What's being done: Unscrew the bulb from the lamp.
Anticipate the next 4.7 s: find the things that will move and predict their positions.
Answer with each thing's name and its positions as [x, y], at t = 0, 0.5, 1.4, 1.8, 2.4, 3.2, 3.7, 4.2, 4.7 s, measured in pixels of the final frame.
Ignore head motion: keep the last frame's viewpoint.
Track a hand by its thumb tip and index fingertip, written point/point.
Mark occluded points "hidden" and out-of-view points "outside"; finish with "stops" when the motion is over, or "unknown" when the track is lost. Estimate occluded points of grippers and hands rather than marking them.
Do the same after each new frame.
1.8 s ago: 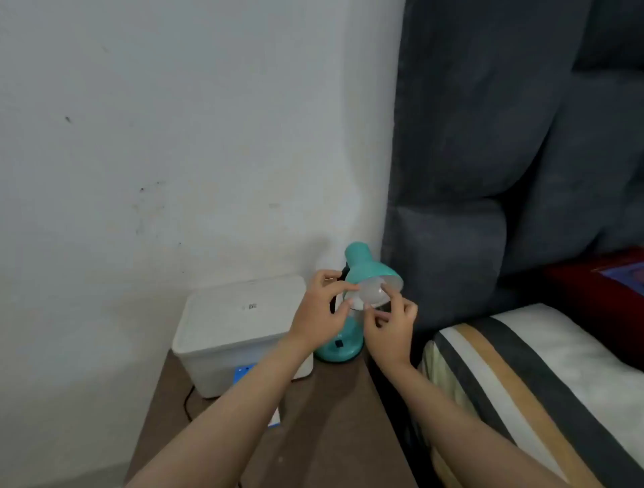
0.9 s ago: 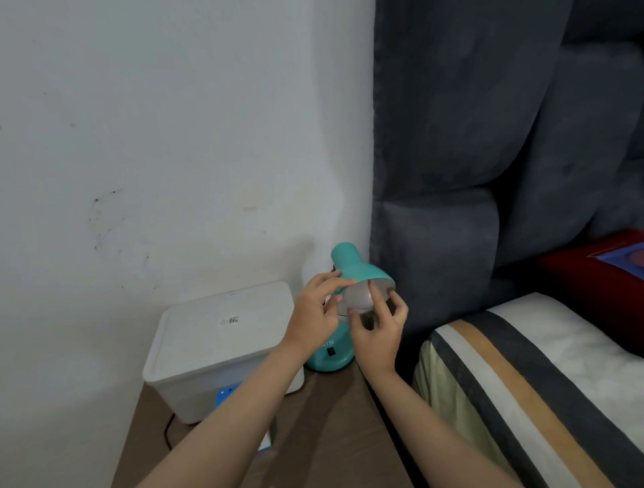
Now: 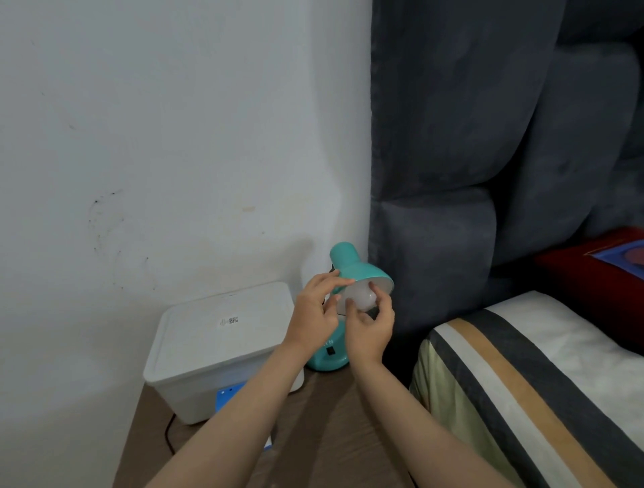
right hand: [352, 300]/[369, 283] [351, 300]/[372, 289] [358, 290]/[378, 287] [365, 289]/[386, 291] [357, 287]/[374, 287] [351, 292]/[377, 284] [355, 292]/[380, 287] [353, 287]/[374, 285] [360, 295]/[372, 297]

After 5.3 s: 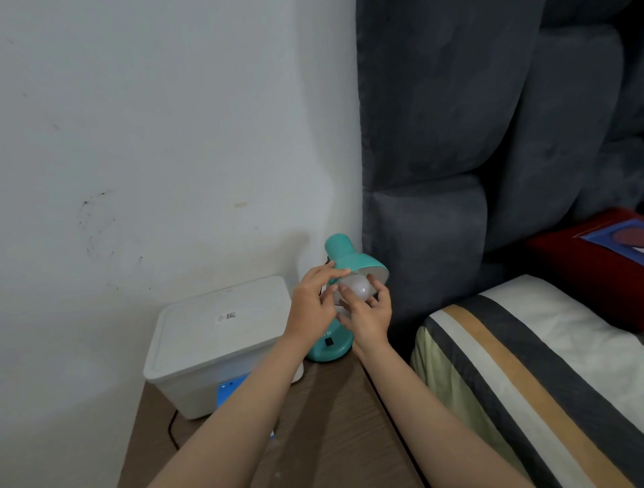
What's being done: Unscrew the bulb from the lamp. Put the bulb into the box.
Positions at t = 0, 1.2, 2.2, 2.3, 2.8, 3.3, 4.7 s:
white light bulb: [355, 289] [312, 408] [308, 405] stops
white light bulb: hidden hidden hidden hidden [235, 413] [235, 411] [288, 413]
blue and white bulb carton: [240, 405] [239, 420] [238, 418] [237, 419] [233, 428] stops
left hand: [334, 288]/[348, 271] [234, 422]/[230, 400] [235, 412]/[224, 396] [232, 408]/[222, 395] [232, 419]/[211, 380] [238, 422]/[220, 376] [238, 430]/[220, 380]
right hand: [341, 287]/[366, 275] [294, 421]/[312, 393] [259, 407]/[263, 390] [257, 408]/[258, 392] [257, 416]/[252, 369] [246, 402]/[240, 371] [254, 361]/[260, 359]

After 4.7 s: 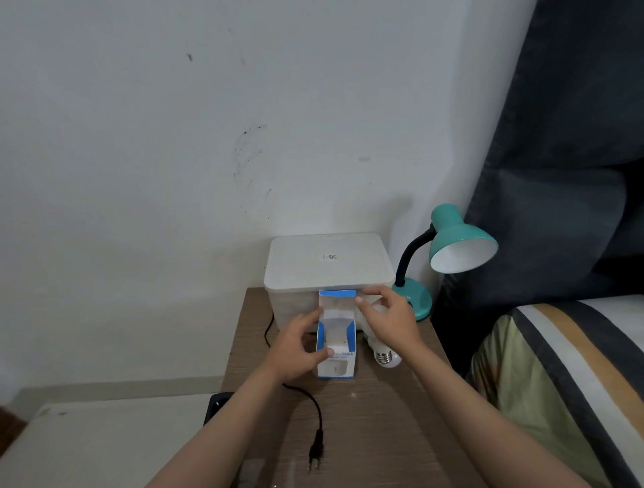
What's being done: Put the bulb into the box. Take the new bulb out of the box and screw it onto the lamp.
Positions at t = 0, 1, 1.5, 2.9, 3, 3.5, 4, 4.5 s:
white light bulb: [383, 344] [386, 346] [388, 347] [474, 255] [470, 256] [469, 255] [472, 252] [467, 253]
blue and white bulb carton: [336, 345] [336, 352] [343, 346] [472, 290] stops
left hand: [334, 347]/[321, 305] [332, 347]/[328, 331] [332, 339]/[327, 332] [445, 245]/[465, 237] stops
right hand: [358, 296]/[361, 296] [344, 340]/[346, 332] [378, 350]/[378, 325] [453, 261]/[478, 244] [450, 260]/[476, 244] [448, 260]/[478, 247] [452, 257]/[482, 245] [448, 264]/[472, 248]

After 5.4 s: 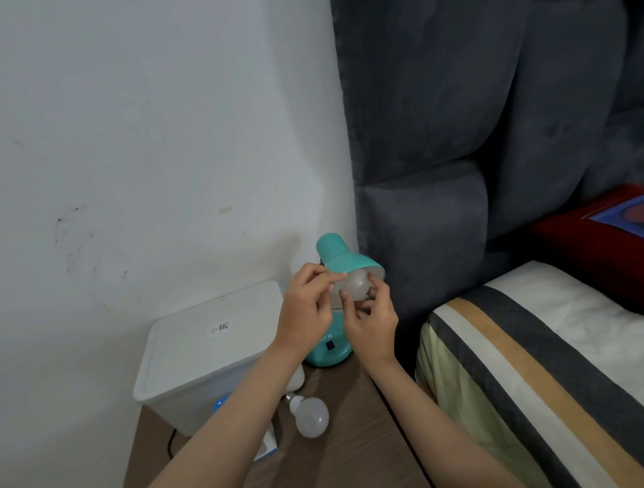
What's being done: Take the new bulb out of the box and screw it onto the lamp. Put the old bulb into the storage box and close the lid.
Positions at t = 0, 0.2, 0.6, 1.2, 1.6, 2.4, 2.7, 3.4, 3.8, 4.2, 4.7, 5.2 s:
white storage box lid: [212, 336] [212, 336] [212, 336] [212, 336] [212, 336] [212, 336] [212, 336] [212, 336] [212, 336] [213, 337] [218, 332] [202, 320]
left hand: [327, 285]/[343, 274] [325, 287]/[342, 274] [326, 288]/[343, 274] [326, 287]/[343, 274] [324, 287]/[342, 273] [325, 287]/[342, 273] [327, 287]/[344, 274] [334, 305]/[339, 276] [270, 376]/[252, 342] [185, 396]/[148, 372] [187, 378]/[159, 360] [165, 378]/[126, 353]
right hand: [342, 295]/[365, 275] [339, 302]/[360, 274] [338, 300]/[365, 277] [341, 297]/[362, 276] [340, 299]/[358, 276] [340, 302]/[356, 275] [343, 306]/[355, 275] [345, 313]/[359, 274] [326, 338]/[335, 304] [254, 364]/[277, 313] [231, 364]/[266, 322] [229, 358]/[261, 296]

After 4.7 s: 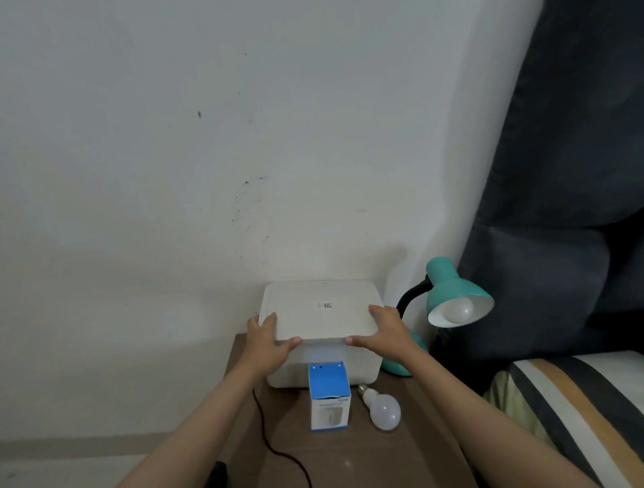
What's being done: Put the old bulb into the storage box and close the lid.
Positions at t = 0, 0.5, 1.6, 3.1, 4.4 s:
white light bulb: [382, 410] [382, 410] [382, 410] [337, 307] [342, 320]
white storage box lid: [323, 309] [323, 294] outside outside outside
left hand: [300, 337]/[275, 314] [298, 329]/[268, 299] outside [307, 335]/[263, 316] outside
right hand: [341, 338]/[366, 315] [350, 332]/[378, 291] outside [334, 313]/[339, 294] outside

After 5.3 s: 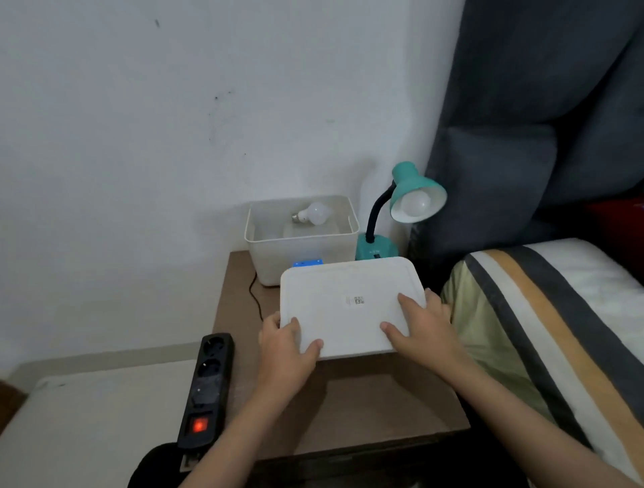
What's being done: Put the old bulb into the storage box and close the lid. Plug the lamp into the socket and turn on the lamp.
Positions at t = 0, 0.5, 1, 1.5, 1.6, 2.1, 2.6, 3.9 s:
white storage box lid: [352, 306] [301, 219] stops
black lamp plug with cord: [298, 368] [298, 368] [298, 368] [298, 368] [298, 368] [296, 369] [279, 365] [210, 343]
left hand: [319, 335]/[298, 322] [275, 234]/[261, 239] [277, 229]/[263, 233] [275, 231]/[258, 229] [268, 238]/[252, 230] [226, 382]/[198, 358] [225, 401]/[202, 378] [223, 400]/[206, 382]
right hand: [383, 321]/[401, 293] [322, 225]/[334, 210] [323, 223]/[332, 211] [322, 223]/[331, 211] [316, 230]/[323, 211] [287, 363]/[291, 353] [269, 361]/[270, 352] [209, 342]/[206, 340]

